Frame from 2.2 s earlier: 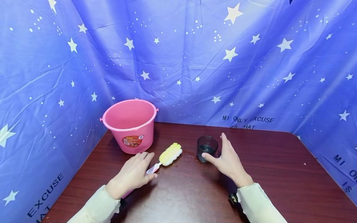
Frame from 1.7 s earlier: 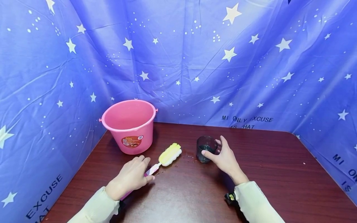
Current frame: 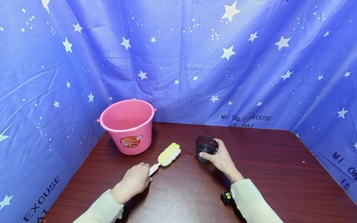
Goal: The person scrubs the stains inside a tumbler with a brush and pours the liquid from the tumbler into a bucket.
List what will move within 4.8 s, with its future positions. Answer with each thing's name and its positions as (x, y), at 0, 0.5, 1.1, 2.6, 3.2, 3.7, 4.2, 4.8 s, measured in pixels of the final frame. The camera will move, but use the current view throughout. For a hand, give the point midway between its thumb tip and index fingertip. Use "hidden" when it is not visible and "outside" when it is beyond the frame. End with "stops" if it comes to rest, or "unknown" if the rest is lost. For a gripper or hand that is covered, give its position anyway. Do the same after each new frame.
sponge brush with pink handle: (155, 167) (154, 166) (152, 164) (152, 160) (154, 158) (156, 155) (160, 151) (163, 148)
left hand: (153, 178) (152, 176) (151, 171) (150, 166) (152, 164) (155, 160) (158, 156) (161, 152)

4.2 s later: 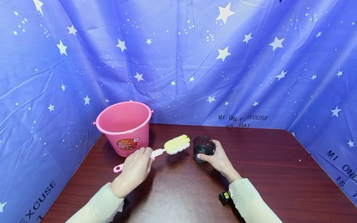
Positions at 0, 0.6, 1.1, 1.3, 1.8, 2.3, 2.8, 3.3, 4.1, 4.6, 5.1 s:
sponge brush with pink handle: (157, 153) (160, 149) (163, 147) (164, 146) (170, 144) (174, 143) (178, 141) (181, 137) (188, 133) (192, 129) (196, 129)
left hand: (155, 157) (158, 153) (161, 150) (162, 149) (168, 147) (172, 145) (175, 142) (178, 138) (187, 132) (194, 129) (199, 129)

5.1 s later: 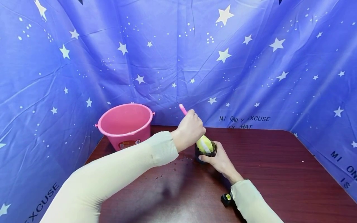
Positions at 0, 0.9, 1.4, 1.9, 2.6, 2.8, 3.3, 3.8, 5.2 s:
left hand: (200, 130) (202, 136) (200, 137) (204, 135) (208, 131) (207, 130) (205, 130) stops

